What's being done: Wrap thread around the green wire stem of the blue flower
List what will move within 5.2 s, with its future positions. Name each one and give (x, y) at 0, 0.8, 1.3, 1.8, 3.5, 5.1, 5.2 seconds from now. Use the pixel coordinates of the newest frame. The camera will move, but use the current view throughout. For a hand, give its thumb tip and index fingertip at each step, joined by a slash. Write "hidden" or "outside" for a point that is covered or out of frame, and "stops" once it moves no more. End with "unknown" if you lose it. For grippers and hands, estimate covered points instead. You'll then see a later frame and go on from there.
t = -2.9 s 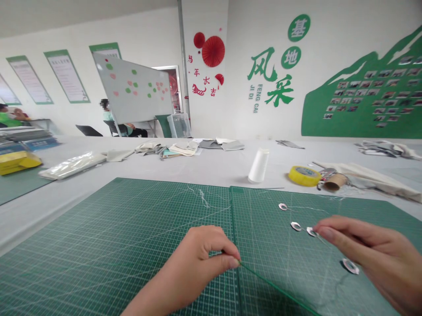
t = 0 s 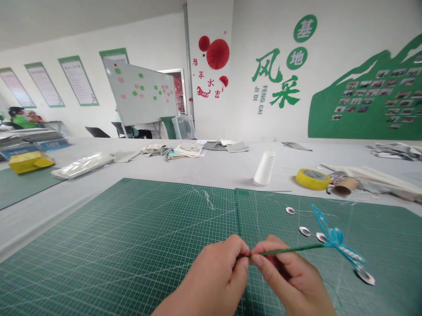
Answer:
blue flower with green wire stem: (318, 246) (287, 227) (291, 249) (278, 309) outside (277, 277) (282, 300)
thin green thread: (335, 294) (330, 287) (335, 282) (339, 276) (350, 297) outside (358, 306)
left hand: (246, 261)/(249, 271) (237, 244)/(236, 261) (233, 251)/(235, 268) (249, 285)/(251, 307) (239, 265)/(245, 287) (226, 245)/(232, 263) (229, 251)/(233, 273)
right hand: (255, 255)/(251, 256) (250, 261)/(242, 266) unknown

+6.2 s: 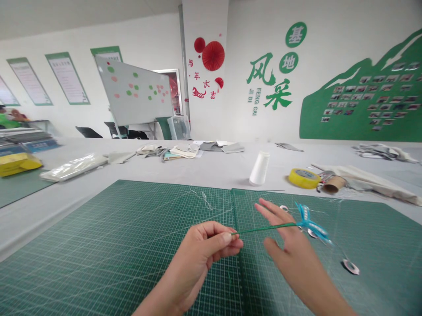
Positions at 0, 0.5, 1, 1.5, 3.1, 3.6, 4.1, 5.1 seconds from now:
blue flower with green wire stem: (290, 225) (280, 229) (264, 240) (261, 274) (268, 228) (261, 234) (269, 287) (300, 244)
thin green thread: hidden hidden hidden (299, 287) hidden hidden (327, 298) hidden
left hand: (235, 233)/(236, 237) (229, 232)/(235, 234) (221, 234)/(230, 239) (220, 241)/(220, 261) (215, 224)/(220, 233) (218, 230)/(226, 237) (221, 245)/(223, 267) (235, 238)/(237, 243)
right hand: (263, 238)/(250, 209) (245, 258)/(236, 265) (273, 260)/(252, 261) (283, 247)/(277, 258) unknown

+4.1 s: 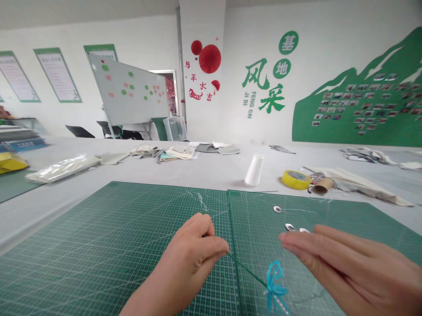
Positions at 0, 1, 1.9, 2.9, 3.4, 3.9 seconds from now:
blue flower with green wire stem: (264, 284) (292, 242) (272, 235) (270, 277) (272, 304) (272, 298)
thin green thread: (316, 292) hidden hidden hidden (297, 275) (247, 243)
left hand: (218, 245)/(220, 267) (231, 238)/(233, 242) (224, 235)/(231, 242) (225, 242)/(231, 254) (231, 253)/(235, 267) (223, 245)/(226, 259)
right hand: (300, 247)/(283, 240) (254, 243)/(242, 218) (236, 254)/(229, 265) (253, 237)/(248, 250) (259, 232)/(260, 240) (262, 233)/(262, 242)

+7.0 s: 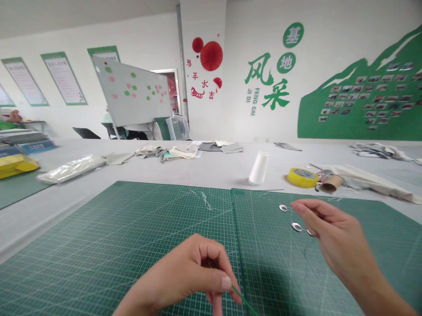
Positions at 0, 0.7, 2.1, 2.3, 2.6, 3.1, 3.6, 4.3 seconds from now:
blue flower with green wire stem: (247, 305) (308, 291) (253, 221) (268, 228) (288, 239) (296, 258) (236, 247) (263, 272)
thin green thread: (306, 250) hidden hidden hidden hidden hidden hidden (304, 262)
left hand: (235, 287)/(233, 292) (233, 250)/(231, 255) (215, 226)/(221, 231) (219, 229)/(226, 237) (228, 238)/(236, 249) (230, 247)/(238, 250) (229, 244)/(237, 259) (215, 249)/(215, 265)
right hand: (294, 205)/(292, 205) (243, 217)/(244, 227) (237, 247)/(223, 240) (241, 238)/(229, 232) (242, 235)/(233, 229) (242, 234)/(231, 233) (234, 233)/(229, 247) (283, 240)/(296, 251)

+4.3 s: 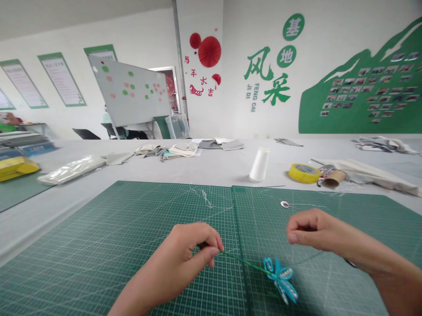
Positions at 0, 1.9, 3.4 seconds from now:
blue flower with green wire stem: (264, 270) (297, 241) (242, 244)
left hand: (214, 248)/(214, 264) (225, 234)/(220, 244) (226, 238)/(235, 250)
right hand: (284, 237)/(297, 248) (279, 235)/(273, 217) (249, 235)/(238, 232)

